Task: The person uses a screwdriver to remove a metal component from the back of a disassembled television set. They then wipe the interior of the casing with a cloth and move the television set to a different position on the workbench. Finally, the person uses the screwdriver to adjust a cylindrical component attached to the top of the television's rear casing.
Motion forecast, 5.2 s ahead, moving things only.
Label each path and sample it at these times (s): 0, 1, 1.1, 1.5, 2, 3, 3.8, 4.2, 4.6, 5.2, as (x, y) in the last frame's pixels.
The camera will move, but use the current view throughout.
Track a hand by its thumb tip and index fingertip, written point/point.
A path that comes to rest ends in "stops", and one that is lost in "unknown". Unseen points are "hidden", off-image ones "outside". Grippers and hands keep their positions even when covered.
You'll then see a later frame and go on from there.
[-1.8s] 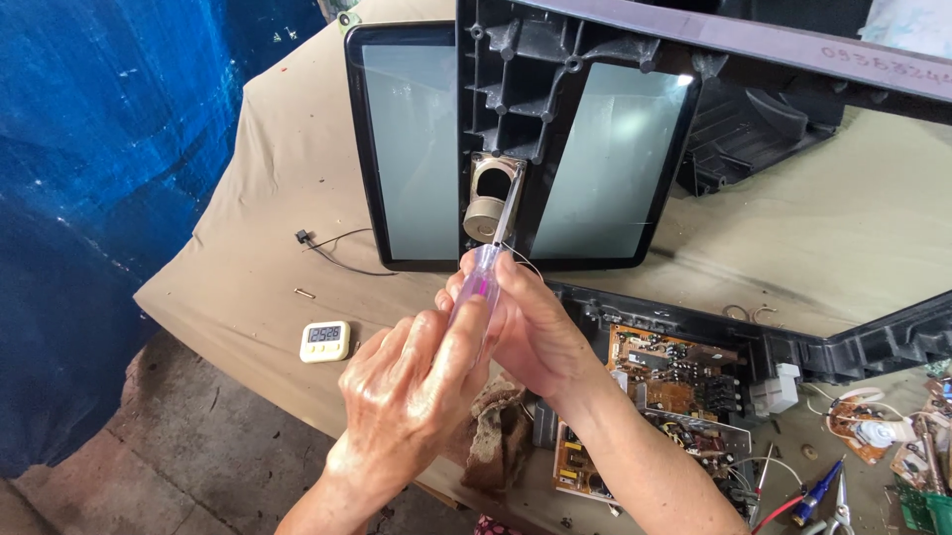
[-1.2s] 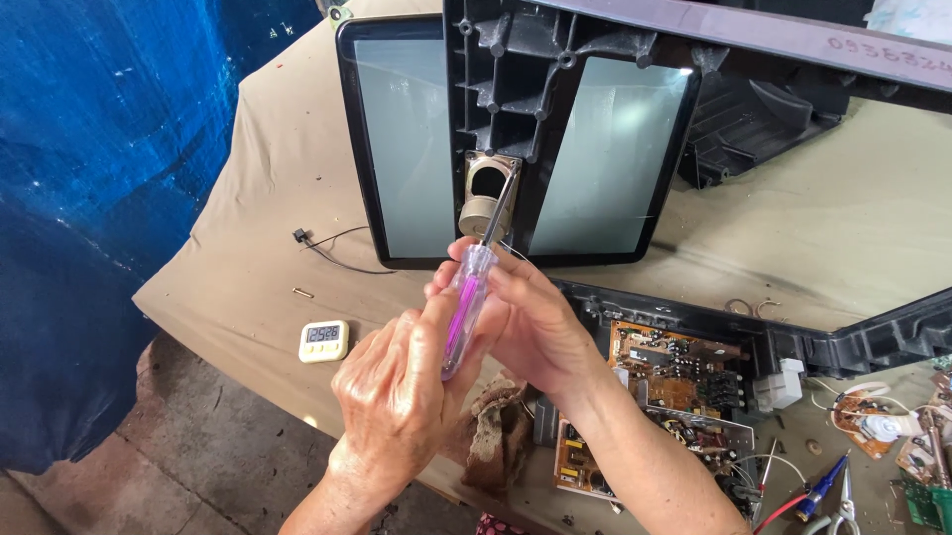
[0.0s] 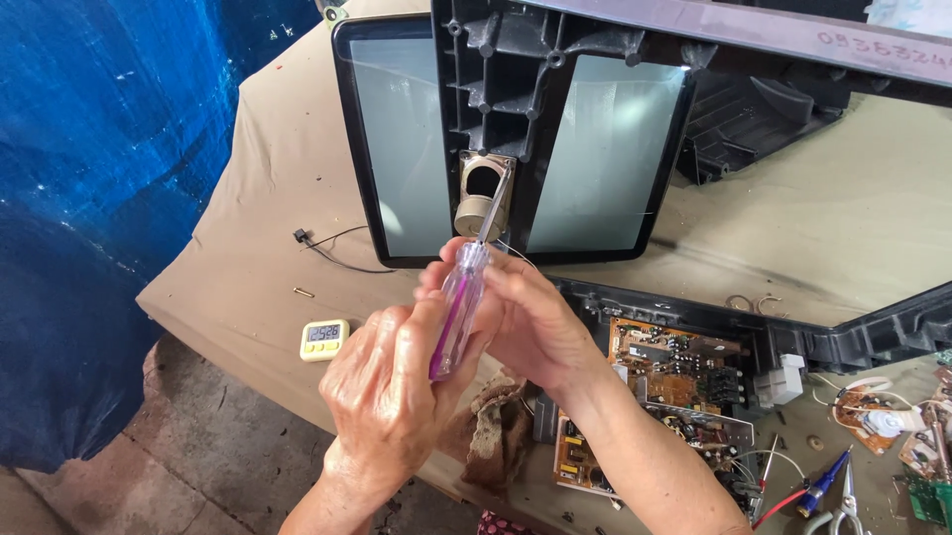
screwdriver with clear purple handle: (472, 267) (468, 273) (470, 270) (468, 272) (465, 274) (463, 275) (465, 281) (476, 281) (473, 284) (471, 288)
left hand: (484, 321)/(433, 305) (462, 319)/(454, 294) (476, 319)/(436, 278) (445, 324)/(441, 293) (470, 329)/(434, 300) (473, 331)/(426, 288) (472, 340)/(428, 310) (465, 346)/(446, 302) (494, 364)/(443, 312) (477, 350)/(444, 318)
right hand: (480, 273)/(444, 256) (477, 264)/(450, 277) (486, 267)/(442, 268) (481, 263)/(445, 271) (479, 282)/(429, 268) (470, 282)/(440, 278) (470, 294)/(433, 288) (470, 286)/(459, 300) (476, 291)/(447, 297) (476, 300)/(443, 302)

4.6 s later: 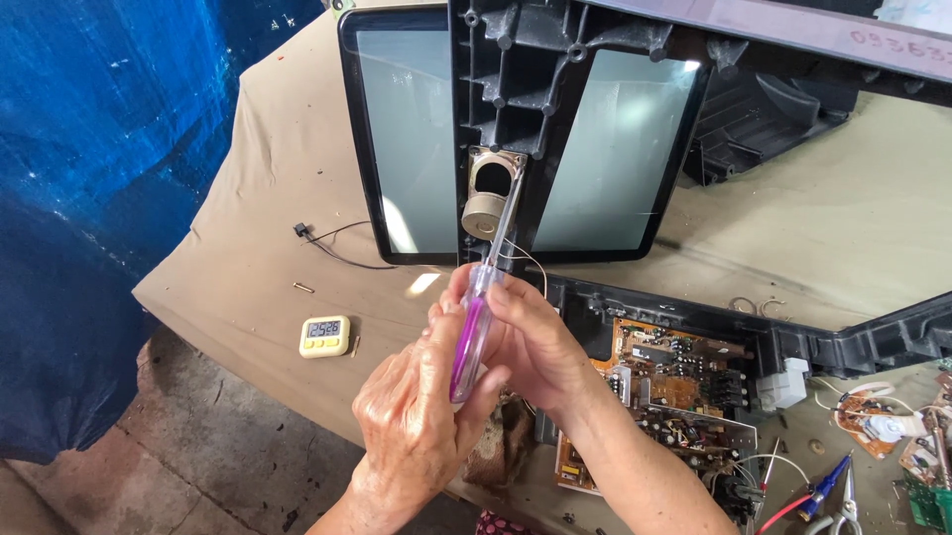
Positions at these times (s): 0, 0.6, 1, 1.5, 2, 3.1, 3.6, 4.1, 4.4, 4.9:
screwdriver with clear purple handle: (483, 284) (480, 288) (500, 294) (528, 293) (549, 292) (630, 404) (619, 419) (521, 386) (438, 340) (420, 280)
left hand: (504, 367)/(452, 312) (486, 352)/(453, 318) (424, 271)/(417, 250) (504, 176)/(504, 167) (510, 165)/(513, 163) (422, 348)/(430, 349) (463, 353)/(457, 340) (444, 436)/(469, 401) (425, 422)/(401, 397) (426, 364)/(389, 332)
right hand: (487, 291)/(457, 296) (485, 300)/(451, 302) (508, 298)/(473, 311) (541, 297)/(500, 317) (564, 291)/(520, 313) (643, 419)/(612, 428) (627, 438)/(599, 441) (508, 413)/(496, 392) (431, 362)/(416, 339) (418, 287)/(396, 293)

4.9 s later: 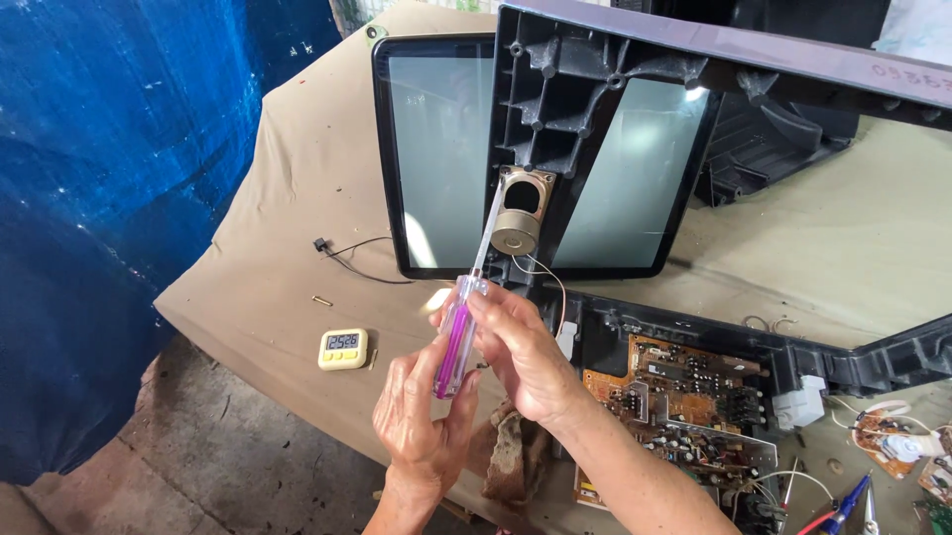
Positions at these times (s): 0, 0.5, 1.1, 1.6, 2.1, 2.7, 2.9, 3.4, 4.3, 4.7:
screwdriver with clear purple handle: (469, 291) (472, 288) (474, 286) (481, 277) (479, 275) (480, 274) (473, 272) (493, 270) (471, 268) (461, 268)
left hand: (474, 372)/(440, 340) (475, 368)/(442, 334) (474, 364)/(450, 336) (476, 346)/(464, 320) (477, 346)/(461, 319) (494, 343)/(459, 318) (487, 345)/(450, 319) (468, 332)/(484, 310) (486, 337)/(436, 321) (464, 330)/(427, 300)
right hand: (468, 297)/(444, 304) (472, 288)/(447, 307) (478, 287)/(450, 312) (491, 277)/(453, 286) (491, 278)/(456, 287) (485, 273)/(457, 289) (483, 283)/(439, 285) (500, 276)/(466, 291) (479, 294)/(443, 283) (467, 288)/(428, 288)

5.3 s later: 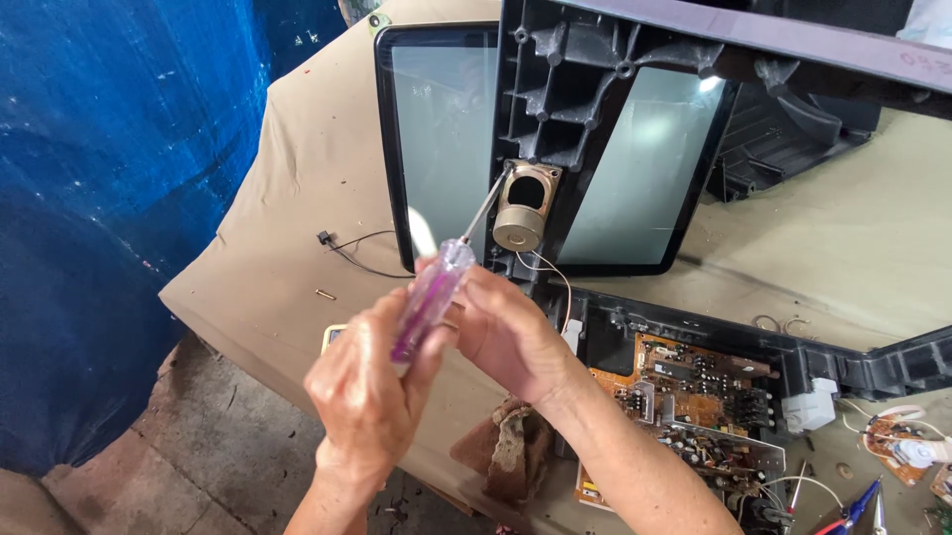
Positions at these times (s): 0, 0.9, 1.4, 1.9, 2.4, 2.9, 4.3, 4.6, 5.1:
screwdriver with clear purple handle: (452, 260) (464, 260) (468, 261) (465, 268) (475, 272) (475, 274) (464, 264) stops
left hand: (439, 338)/(401, 300) (463, 322)/(422, 290) (472, 330)/(427, 298) (464, 333)/(429, 295) (488, 329)/(444, 300) (493, 323)/(446, 295) (464, 325)/(420, 292) (468, 326)/(429, 303) (469, 338)/(431, 289)
right hand: (465, 290)/(425, 269) (475, 270)/(430, 265) (481, 276)/(431, 262) (478, 278)/(436, 277) (485, 284)/(449, 284) (482, 279)/(445, 284) (467, 282)/(439, 277) (523, 241)/(451, 253) (545, 216)/(488, 229)

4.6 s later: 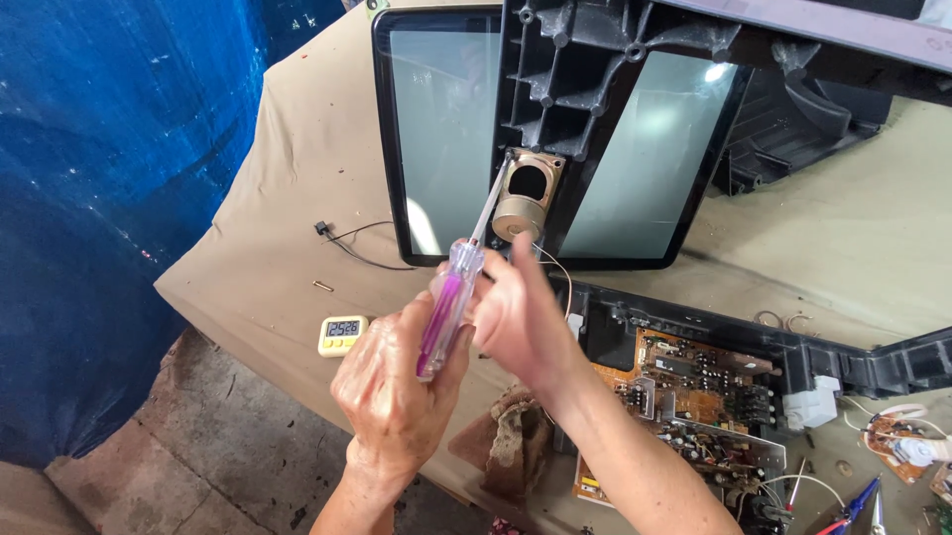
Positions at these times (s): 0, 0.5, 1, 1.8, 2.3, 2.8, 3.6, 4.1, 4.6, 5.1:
screwdriver with clear purple handle: (464, 262) (461, 260) (454, 251) (467, 256) (450, 255) (446, 253) (444, 253) (439, 256) (437, 261) (426, 258)
left hand: (467, 326)/(425, 302) (468, 339)/(428, 288) (441, 313)/(412, 273) (434, 315)/(438, 282) (451, 320)/(417, 280) (424, 312)/(411, 274) (423, 306)/(405, 285) (427, 302)/(392, 270) (419, 303)/(402, 279) (408, 302)/(382, 275)
right hand: (525, 238)/(450, 248) (547, 210)/(488, 223) (551, 209)/(487, 219) (550, 202)/(489, 219) (549, 208)/(486, 221) (551, 207)/(488, 219) (550, 209)/(487, 221) (552, 210)/(486, 222) stops

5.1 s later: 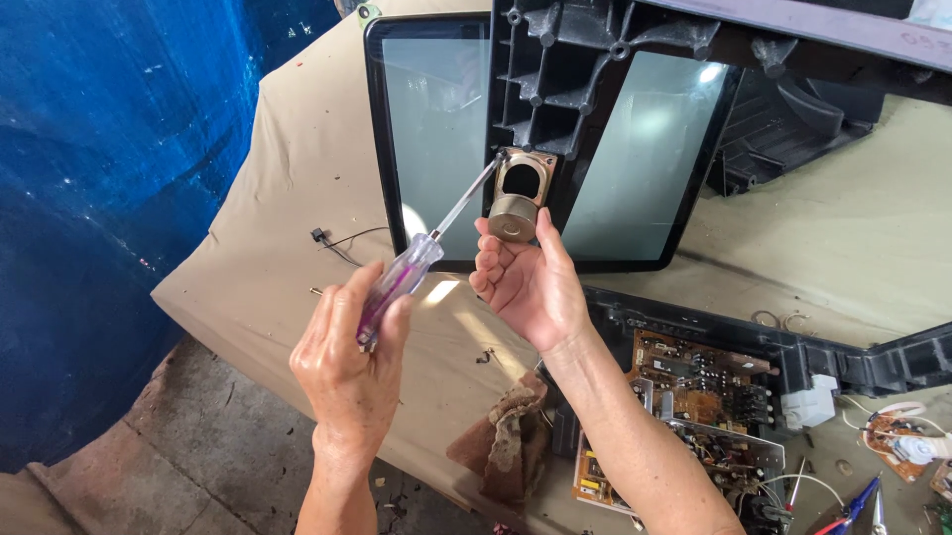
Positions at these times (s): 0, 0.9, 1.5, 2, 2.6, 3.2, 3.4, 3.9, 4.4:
screwdriver with clear purple handle: (422, 251) (436, 261) (443, 256) (440, 260) (426, 281) (384, 367) (378, 384) (397, 402) (445, 406)
small metal speaker: (519, 195) (519, 199) (521, 193) (521, 195) (521, 196) (516, 200) (512, 211) (613, 342) (667, 393)
small dark screw: hidden (501, 157) (506, 152) (504, 155) (496, 173) (452, 260) (445, 276) (456, 322) (495, 353)
left hand: (405, 295)/(379, 269) (423, 308)/(397, 296) (429, 302)/(402, 281) (428, 309)/(400, 293) (414, 333)/(379, 318) (371, 418)/(339, 400) (366, 433)/(335, 415) (381, 443)/(361, 429) (439, 433)/(425, 417)
right hand: (543, 210)/(478, 223) (542, 212)/(477, 227) (544, 208)/(482, 221) (542, 208)/(482, 223) (545, 210)/(480, 225) (539, 215)/(479, 228) (538, 226)/(478, 238) (638, 352)/(581, 344) (657, 421)/(650, 407)

